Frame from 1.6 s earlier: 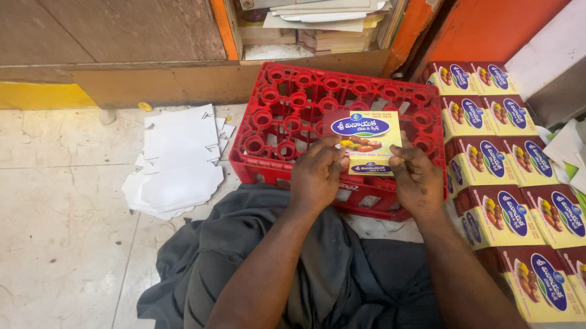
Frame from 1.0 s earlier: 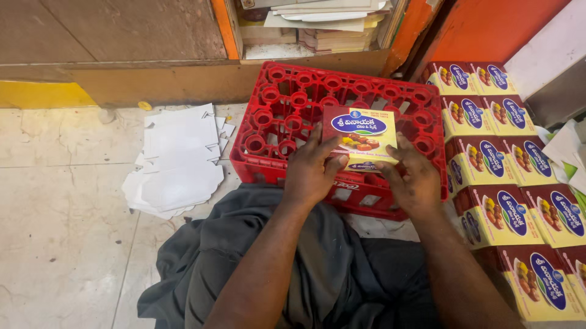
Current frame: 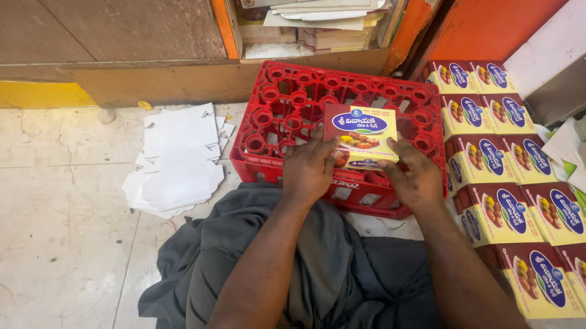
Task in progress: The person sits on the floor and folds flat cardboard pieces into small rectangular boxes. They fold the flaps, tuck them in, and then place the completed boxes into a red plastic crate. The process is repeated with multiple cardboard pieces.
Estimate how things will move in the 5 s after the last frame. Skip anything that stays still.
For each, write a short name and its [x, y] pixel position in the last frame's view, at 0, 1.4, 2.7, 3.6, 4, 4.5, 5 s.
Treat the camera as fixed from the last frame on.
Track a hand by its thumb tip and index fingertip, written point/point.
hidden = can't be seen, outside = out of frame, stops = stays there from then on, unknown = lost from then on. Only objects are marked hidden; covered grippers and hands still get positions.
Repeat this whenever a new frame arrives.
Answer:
yellow and maroon sweet box: [361, 134] [519, 52] [468, 58] stops
flat die-cut cardboard box blank: [181, 155] [181, 155] [181, 155] [175, 143] [176, 145] [167, 139] [159, 130]
left hand: [341, 154]/[336, 140] [385, 177]/[378, 156] [257, 136]/[259, 136] [192, 177]/[188, 179] [190, 184]/[187, 184] [183, 165]/[182, 167] [168, 151]/[167, 154]
right hand: [380, 164]/[391, 141] [498, 76]/[516, 62] [325, 152]/[328, 131] [324, 150]/[329, 139] [326, 150]/[330, 139] stops

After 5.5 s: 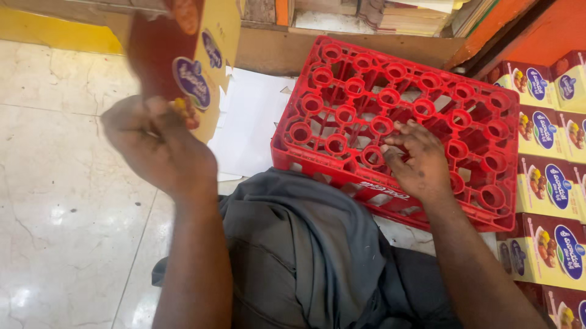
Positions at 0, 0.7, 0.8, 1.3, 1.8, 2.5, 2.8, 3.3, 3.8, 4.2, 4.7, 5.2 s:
flat die-cut cardboard box blank: [188, 64] [402, 114] [409, 115] [409, 108] [402, 106] [397, 107] [398, 106] [402, 107] [405, 108] [412, 107] [409, 109] [403, 117]
left hand: [158, 104]/[161, 116] [381, 208]/[381, 183] [381, 200]/[379, 180] [381, 171]/[371, 169] [378, 169]/[361, 127] [364, 170]/[355, 132] [362, 169]/[352, 134] [364, 170]/[360, 139] [366, 171]/[362, 141] [377, 175]/[371, 153] [365, 178]/[386, 157] [369, 181]/[389, 171]
right hand: [384, 150]/[390, 141] [428, 179]/[430, 171] [424, 181]/[430, 171] [407, 179]/[420, 178] [361, 208]/[390, 161] [358, 215]/[385, 164] [358, 212]/[382, 161] [367, 221]/[401, 163] [356, 215]/[382, 167] [364, 214]/[387, 166] [401, 191]/[422, 154] [398, 205]/[409, 185]

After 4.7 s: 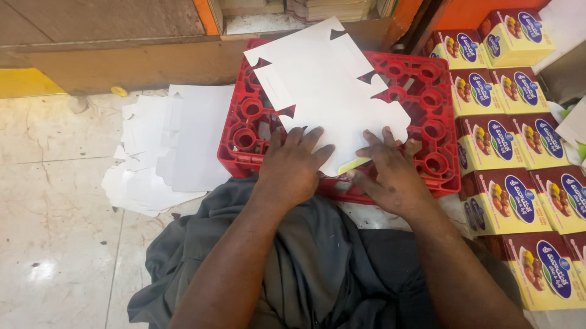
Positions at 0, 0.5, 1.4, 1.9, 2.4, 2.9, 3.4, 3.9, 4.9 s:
flat die-cut cardboard box blank: [330, 99] [325, 107] [296, 118] [293, 122] [292, 126] [292, 126] [299, 129] [304, 128] [319, 125]
left hand: [315, 171]/[330, 147] [318, 173]/[334, 160] [347, 149]/[331, 144] [338, 149]/[324, 116] [320, 155]/[306, 119] [321, 153]/[312, 123] [327, 153]/[320, 128] [330, 158]/[322, 135] [334, 148]/[329, 132]
right hand: [350, 176]/[364, 137] [350, 190]/[358, 168] [376, 159]/[378, 148] [319, 205]/[341, 152] [321, 203]/[340, 152] [315, 214]/[328, 148] [330, 208]/[353, 148] [327, 202]/[345, 149] [342, 188]/[362, 143]

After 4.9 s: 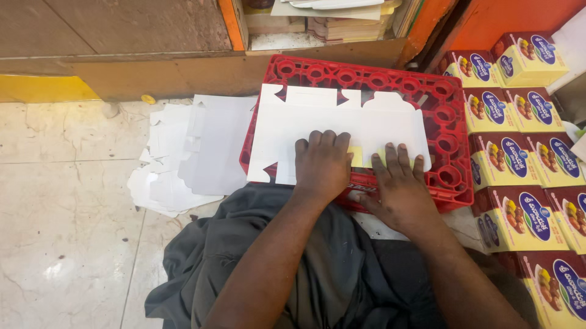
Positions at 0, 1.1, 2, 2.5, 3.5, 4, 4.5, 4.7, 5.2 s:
flat die-cut cardboard box blank: [336, 135] [339, 135] [343, 135] [349, 134] [354, 137] [357, 136] [363, 129] [368, 129] [380, 130]
left hand: [350, 158]/[346, 142] [340, 165]/[339, 137] [341, 165]/[337, 145] [326, 195]/[323, 166] [334, 158]/[327, 131] [302, 154]/[291, 130] [322, 156]/[316, 129] [326, 157]/[320, 131] [326, 171]/[324, 145]
right hand: [357, 197]/[377, 154] [335, 204]/[351, 158] [337, 201]/[352, 160] [346, 196]/[361, 160] [331, 207]/[337, 157] [342, 192]/[345, 164] [318, 214]/[328, 155] [319, 204]/[336, 156] [333, 206]/[336, 160]

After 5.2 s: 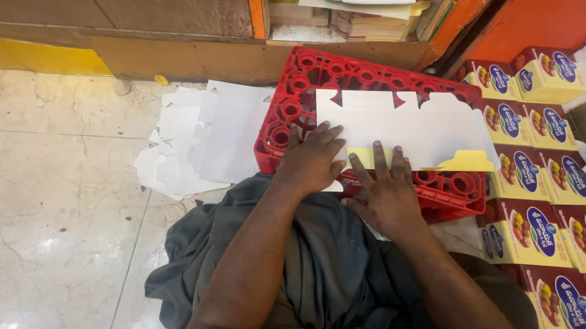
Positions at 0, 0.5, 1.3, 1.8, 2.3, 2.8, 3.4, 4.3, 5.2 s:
flat die-cut cardboard box blank: [402, 132] [408, 132] [411, 133] [410, 131] [413, 135] [391, 154] [412, 136] [415, 146] [416, 145]
left hand: [342, 168]/[341, 142] [341, 175]/[341, 163] [340, 168]/[339, 165] [360, 169]/[349, 168] [358, 170]/[343, 158] [325, 136]/[322, 122] [392, 210]/[366, 192] [360, 164]/[363, 151] [339, 157]/[333, 126]
right hand: [345, 204]/[353, 158] [348, 199]/[359, 153] [351, 201]/[361, 154] [357, 201]/[374, 153] [354, 197]/[377, 151] [445, 193]/[441, 169] [410, 185]/[410, 172] [385, 193]/[397, 167] [362, 199]/[375, 158]

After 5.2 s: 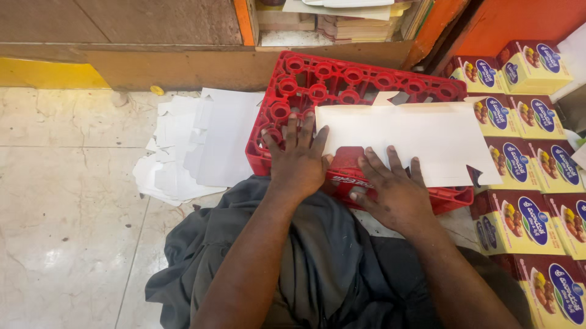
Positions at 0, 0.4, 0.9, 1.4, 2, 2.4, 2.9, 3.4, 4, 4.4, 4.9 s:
flat die-cut cardboard box blank: [403, 143] [409, 147] [408, 147] [405, 147] [405, 152] [401, 148] [401, 150] [390, 151] [373, 139] stops
left hand: [329, 157]/[322, 128] [366, 182]/[358, 143] [348, 185]/[325, 143] [366, 197]/[354, 154] [369, 202]/[355, 157] [378, 209]/[364, 156] [363, 189]/[356, 156] [384, 218]/[375, 163] [369, 197]/[359, 158] stops
right hand: [353, 197]/[364, 156] [353, 203]/[364, 154] [351, 198]/[366, 156] [390, 186]/[387, 172] [383, 167]/[387, 154] [375, 201]/[378, 160] [384, 209]/[392, 161] [377, 210]/[380, 165] [406, 185]/[405, 172] [409, 156]/[415, 144] [376, 188]/[382, 157]

